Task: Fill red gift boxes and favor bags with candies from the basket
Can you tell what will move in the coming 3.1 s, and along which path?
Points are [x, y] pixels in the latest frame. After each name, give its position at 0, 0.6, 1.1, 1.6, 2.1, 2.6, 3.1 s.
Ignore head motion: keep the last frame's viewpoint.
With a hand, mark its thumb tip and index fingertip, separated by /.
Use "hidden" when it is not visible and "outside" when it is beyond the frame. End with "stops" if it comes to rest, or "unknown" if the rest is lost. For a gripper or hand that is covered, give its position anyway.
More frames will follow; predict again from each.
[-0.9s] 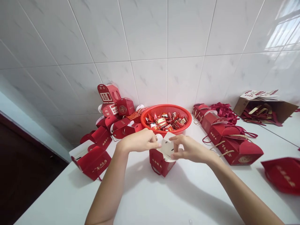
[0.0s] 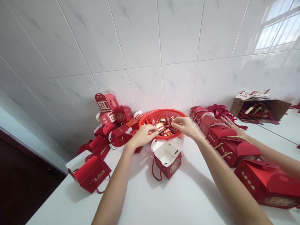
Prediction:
handful of wrapped candies: hidden hidden [169, 120] [169, 120] [170, 118] [169, 143] [169, 161]
left hand: [159, 132]/[159, 136] [165, 139]/[168, 136] [172, 124]/[171, 119] [166, 116]/[168, 120] [167, 121]/[165, 120] [163, 118]/[163, 115] [166, 137]/[165, 118]
right hand: [172, 124]/[172, 126] [169, 122]/[169, 123] [167, 119]/[167, 119] [169, 122]/[171, 118] [169, 119]/[172, 117] [167, 133]/[165, 131] [163, 129]/[166, 130]

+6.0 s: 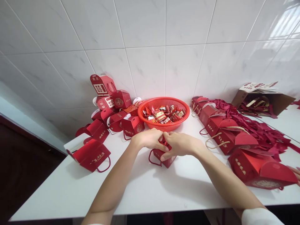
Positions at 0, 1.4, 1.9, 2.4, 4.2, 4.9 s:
red gift box with cord handle: [165, 152] [241, 92] [236, 117] stops
red gift box with round gold emblem: [133, 126] [133, 126] [133, 126] [133, 126] [153, 140] [158, 148]
left hand: [166, 150]/[160, 144] [146, 125]/[143, 121] [118, 119]/[116, 115] [97, 107]/[92, 106] [141, 134]/[153, 127] [146, 145]/[152, 133]
right hand: [161, 158]/[164, 140] [237, 85]/[251, 82] [225, 111]/[233, 115] [196, 88]/[195, 84] [149, 133]/[150, 131] [171, 140]/[163, 138]

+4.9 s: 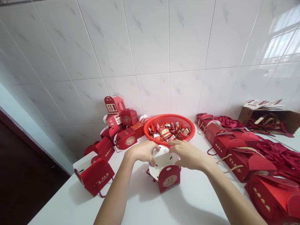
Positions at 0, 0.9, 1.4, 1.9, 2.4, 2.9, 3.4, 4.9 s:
left hand: [153, 167]/[159, 152] [160, 166]/[157, 151] [164, 143]/[164, 144] unknown
right hand: [178, 162]/[170, 159] [178, 171]/[175, 156] [177, 125]/[175, 126] [175, 128]/[174, 128] [174, 125]/[174, 128] [176, 125]/[178, 125] [173, 127]/[175, 126] [179, 118]/[180, 118]

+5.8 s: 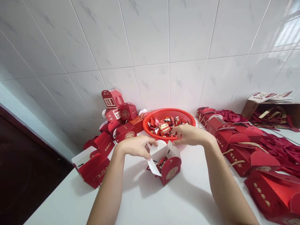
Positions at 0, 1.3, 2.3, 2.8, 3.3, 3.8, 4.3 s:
red gift box with round gold emblem: [165, 162] [166, 168] hidden [276, 148] stops
red gift box with gold lettering: [91, 167] [91, 167] [91, 167] [91, 167] [91, 167] [96, 167] [144, 154]
left hand: [150, 158]/[158, 148] [160, 166]/[161, 161] [150, 142]/[152, 134] [124, 131]/[125, 124] [97, 129]/[95, 129] [99, 123]/[101, 119] [140, 138]/[142, 138]
right hand: [173, 144]/[174, 141] [167, 168]/[170, 153] unknown

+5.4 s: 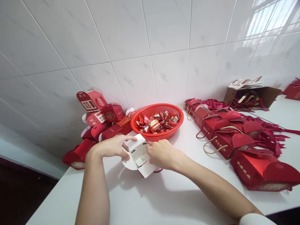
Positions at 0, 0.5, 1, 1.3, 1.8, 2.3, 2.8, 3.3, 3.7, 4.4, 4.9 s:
red gift box with gold lettering: [142, 156] [146, 158] [155, 159] stops
handful of wrapped candies: hidden hidden hidden hidden hidden [157, 123] [162, 118] [155, 116] [154, 115] [155, 114] [159, 114]
left hand: [128, 158]/[136, 141] [136, 160]/[142, 144] [145, 132]/[146, 132] [154, 135]/[157, 135] [156, 137]/[161, 132] [155, 138]/[158, 133] [160, 126]/[160, 124] [151, 111]/[147, 116] [156, 112]/[153, 115] [155, 114]/[156, 116] [163, 121]/[160, 126]
right hand: [151, 159]/[149, 154] [155, 159]/[163, 150] [163, 125]/[163, 127] [164, 132]/[163, 130] [165, 133]/[162, 131] [159, 126]/[157, 126] [162, 111]/[161, 111] [158, 114]/[160, 117] [154, 119]/[157, 123] [157, 116]/[155, 113] [156, 117]/[158, 117]

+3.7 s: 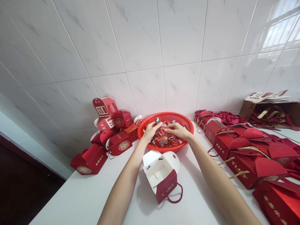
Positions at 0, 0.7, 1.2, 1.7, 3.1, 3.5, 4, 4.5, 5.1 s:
handful of wrapped candies: [163, 126] [164, 124] [168, 124] [178, 123] stops
left hand: [165, 123]/[162, 125] [164, 124]/[164, 126] [172, 133]/[168, 137] [166, 149]/[168, 144] [165, 125]/[166, 124] [166, 122]/[166, 121] [160, 142]/[159, 137] [161, 131]/[162, 132] [165, 122]/[165, 124]
right hand: [162, 131]/[165, 134] [165, 127]/[163, 123] [165, 128]/[166, 128] [173, 120]/[177, 122] [173, 124]/[175, 122] [171, 124]/[173, 123] [172, 123]/[175, 122] [172, 123]/[175, 122] [170, 124]/[172, 123]

